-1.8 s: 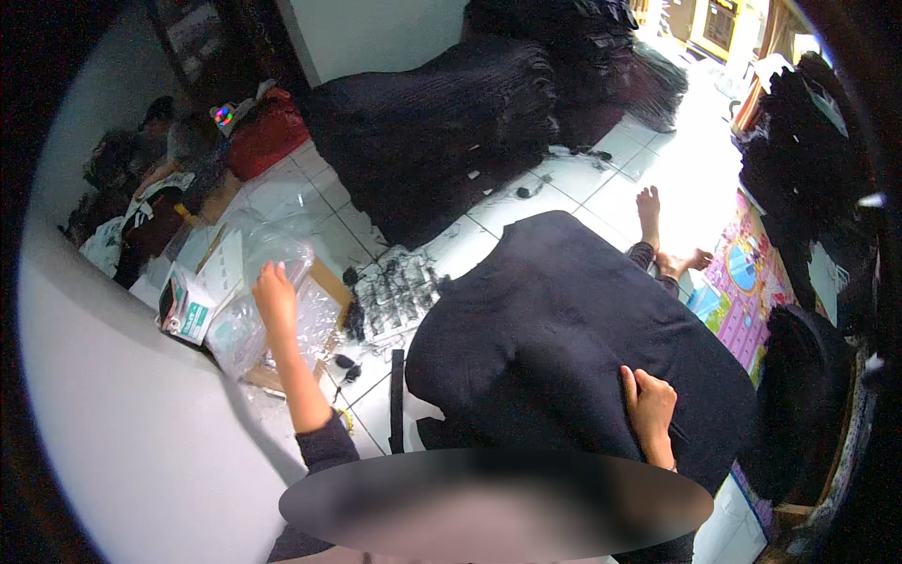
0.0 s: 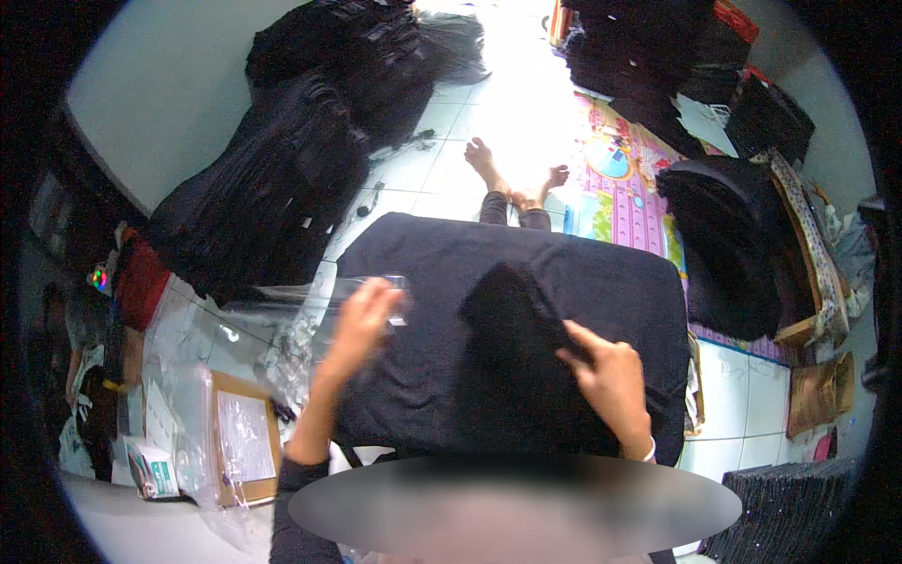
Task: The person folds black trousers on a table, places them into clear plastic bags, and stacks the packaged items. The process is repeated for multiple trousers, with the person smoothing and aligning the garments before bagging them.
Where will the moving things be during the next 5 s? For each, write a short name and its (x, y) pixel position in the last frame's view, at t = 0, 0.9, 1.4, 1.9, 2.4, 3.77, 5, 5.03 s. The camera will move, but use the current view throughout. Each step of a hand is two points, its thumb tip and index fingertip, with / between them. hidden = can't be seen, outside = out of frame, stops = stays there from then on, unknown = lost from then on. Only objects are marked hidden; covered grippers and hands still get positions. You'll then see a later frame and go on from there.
folded black garment with white tag: (519, 336) (623, 351) (538, 342) (530, 351) (518, 326) stops
clear plastic bag: (317, 321) (433, 303) (424, 303) (493, 327) (508, 322) (509, 324) (515, 328) (516, 327)
left hand: (387, 296)/(386, 302) (497, 349)/(498, 322) (490, 314)/(491, 296) (464, 380)/(404, 340) (478, 411)/(449, 372) (443, 371)/(442, 390) (396, 267)/(398, 255) (402, 268)/(404, 253)
right hand: (562, 357)/(568, 327) (648, 389)/(661, 363) (574, 396)/(580, 371) (630, 432)/(633, 427) (578, 362)/(583, 365) (430, 294)/(427, 285) (434, 293)/(404, 268) (433, 293)/(407, 268)

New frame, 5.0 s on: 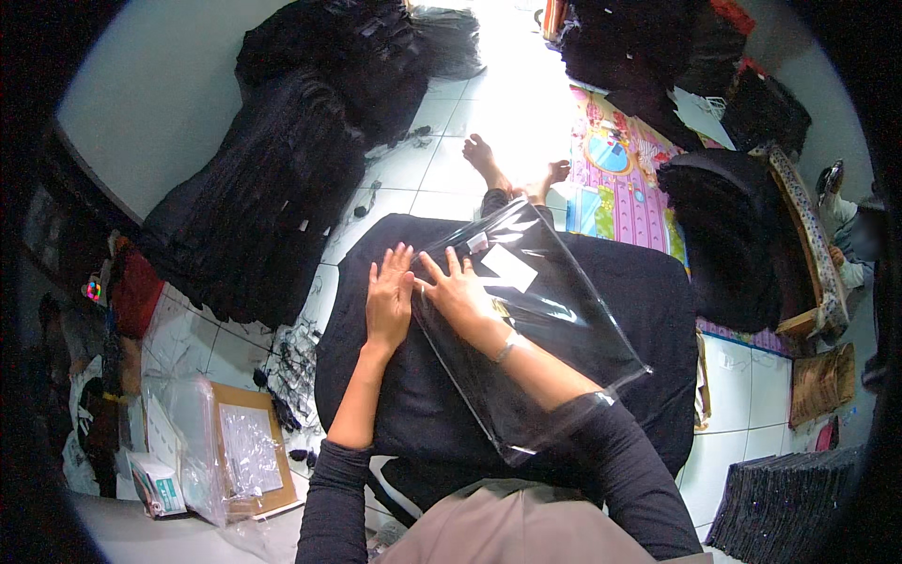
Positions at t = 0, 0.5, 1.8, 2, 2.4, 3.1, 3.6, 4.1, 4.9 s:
folded black garment with white tag: (524, 324) (526, 330) (597, 213) (565, 348) (553, 351) (526, 343) (570, 255) (562, 235) (528, 330)
clear plastic bag: (524, 329) (526, 333) (597, 213) (565, 352) (552, 356) (526, 349) (571, 246) (564, 209) (527, 336)
right hand: (438, 296)/(410, 271) (511, 307)/(505, 274) (617, 267)/(626, 267) (546, 421)/(549, 405) (581, 343)/(606, 309) (614, 400)/(613, 392) (724, 261)/(722, 251) (721, 231)/(722, 225) (535, 278)/(544, 244)

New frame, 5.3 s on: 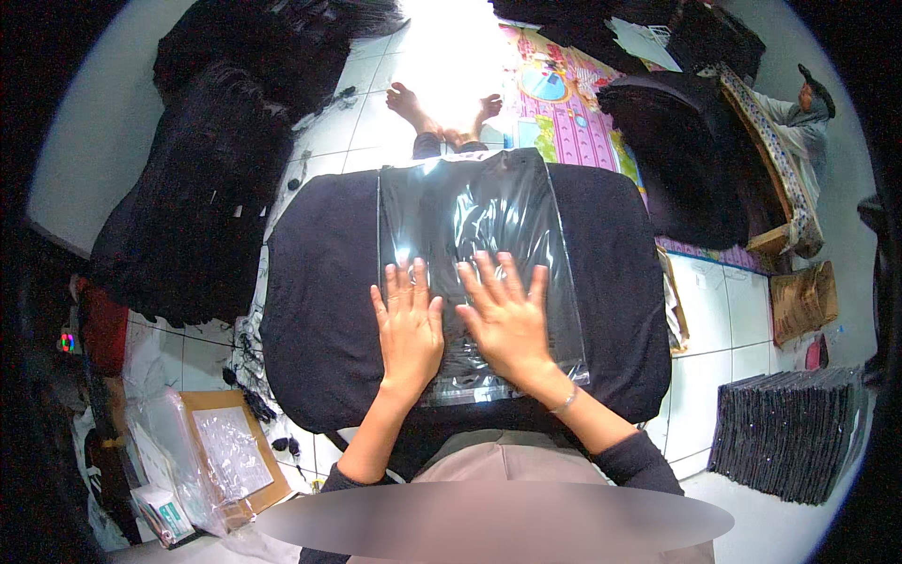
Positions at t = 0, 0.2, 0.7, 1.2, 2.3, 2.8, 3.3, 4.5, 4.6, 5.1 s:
folded black garment with white tag: (476, 268) (470, 268) (471, 246) (474, 248) (472, 245) (471, 239) (473, 241) (508, 261) (504, 259) (514, 260)
clear plastic bag: (476, 275) (470, 275) (473, 255) (476, 255) (472, 247) (472, 244) (473, 243) (508, 261) (504, 259) (514, 260)
left hand: (434, 299)/(413, 261) (409, 307)/(374, 295) (409, 351)/(377, 318) (394, 374)/(388, 344) (398, 359)/(392, 354) (397, 332)/(392, 340) (392, 354)/(399, 333) (482, 341)/(449, 286) (476, 343)/(442, 286) (417, 358)/(432, 343)
right hand: (472, 303)/(474, 264) (548, 307)/(563, 272) (476, 333)/(466, 285) (404, 374)/(412, 364) (498, 354)/(509, 337) (546, 340)/(558, 331) (587, 335)/(579, 318) (483, 317)/(492, 274) (530, 309)/(547, 270) (603, 344)/(614, 323)

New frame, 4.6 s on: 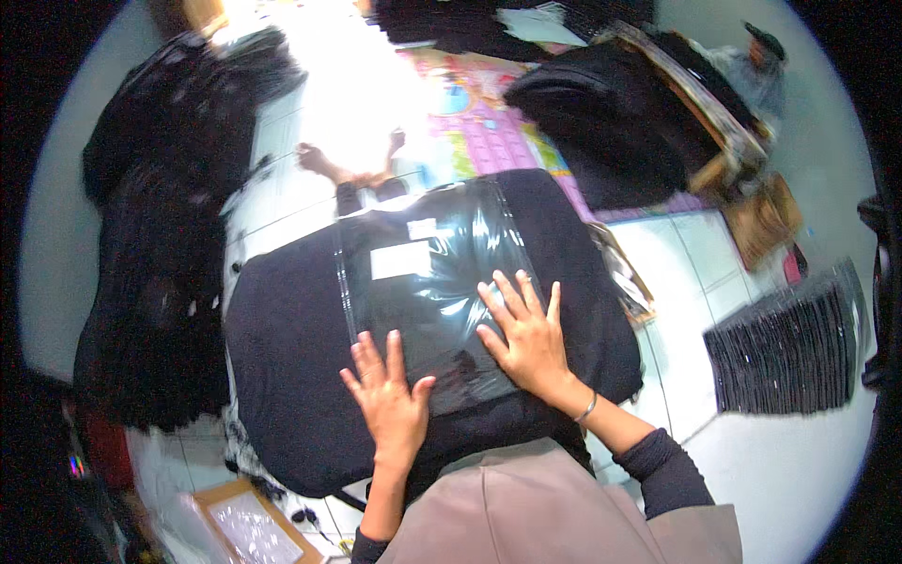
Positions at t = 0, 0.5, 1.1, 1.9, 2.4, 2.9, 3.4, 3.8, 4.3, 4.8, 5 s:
folded black garment with white tag: (437, 292) (481, 290) (476, 293) (679, 357) (721, 379) (682, 397) (687, 395) (640, 495) stops
clear plastic bag: (437, 292) (481, 290) (476, 293) (679, 357) (721, 379) (682, 397) (687, 395) (640, 495) stops
large black garment: (303, 352) (303, 352) (303, 352) (303, 352) (303, 352) (303, 352) (303, 352) (414, 326) (395, 345) (413, 342) (394, 315)
small thread snips: hidden (661, 381) (620, 347) hidden hidden (594, 331) hidden hidden hidden hidden hidden
left hand: (437, 378)/(388, 334) (385, 407)/(394, 391) (386, 407)/(394, 387) (507, 451)/(485, 403) (390, 377)/(393, 357) (360, 371)/(359, 352) (267, 391)/(236, 387) (261, 431)/(250, 436) (270, 512)/(272, 482) (269, 502)/(270, 480) (214, 375)/(220, 370)
right hand: (477, 331)/(484, 289) (560, 343)/(565, 319) (605, 352)/(612, 354) (649, 356)/(638, 322) (686, 415)/(690, 394) (634, 397)/(657, 398) (654, 385)/(669, 380) (515, 359)/(513, 332) (468, 447)/(442, 422) (677, 340)/(662, 322) (634, 213)/(619, 200)

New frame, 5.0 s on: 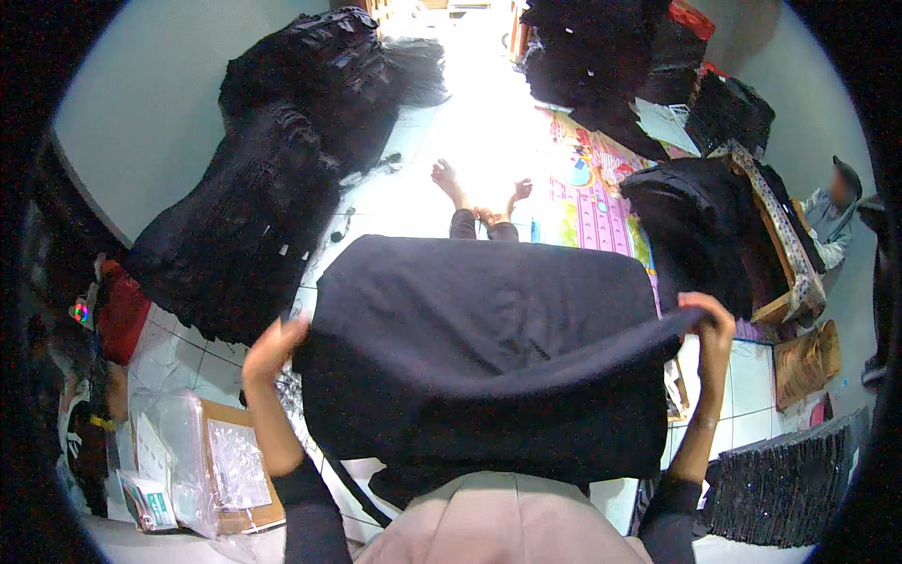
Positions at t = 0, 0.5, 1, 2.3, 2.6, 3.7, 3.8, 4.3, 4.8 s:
large black garment: (486, 331) (477, 253) (474, 350) (488, 324) (492, 337) (470, 343) (474, 339) (482, 342) (491, 358)
left hand: (296, 311)/(296, 311) (155, 325)/(186, 298) (287, 391)/(302, 391) (275, 325)/(297, 332) (319, 376)/(305, 398) (325, 400)/(318, 398) (324, 395)/(318, 394) (388, 361)/(382, 335) (310, 388)/(297, 407)
right hand: (699, 317)/(691, 303) (779, 302)/(783, 289) (743, 339)/(742, 331) (706, 308)/(698, 306) (676, 338)/(679, 340) (434, 288)/(441, 271) (435, 283)/(440, 268) (426, 406)/(421, 359) (657, 350)/(664, 361)

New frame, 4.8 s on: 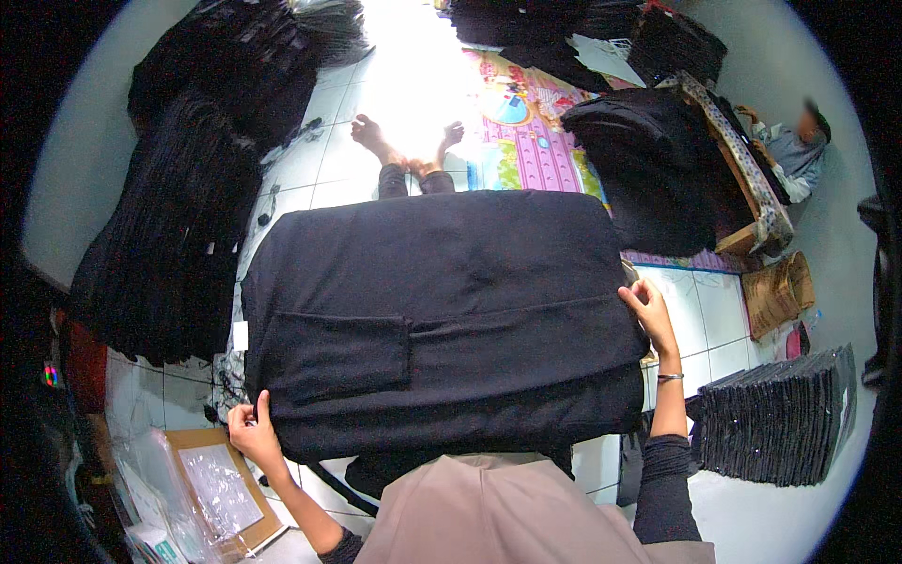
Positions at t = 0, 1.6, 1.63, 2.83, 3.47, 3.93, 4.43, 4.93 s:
large black garment: (444, 317) (432, 305) (431, 305) (441, 345) (443, 341) (441, 349) (442, 351) (436, 340)
left hand: (261, 393)/(255, 416) (286, 214)/(286, 213) (281, 213)/(282, 211) (256, 313)/(244, 324) (274, 327)/(250, 283) (285, 361)/(305, 324) (321, 350)/(309, 325) (469, 302)/(489, 256)
right hand: (622, 292)/(631, 302) (563, 194)/(571, 197) (567, 188)/(576, 189) (497, 278)/(499, 259) (594, 290)/(583, 251) (600, 308)/(584, 277) (518, 419)/(453, 341) (528, 421)/(411, 397)

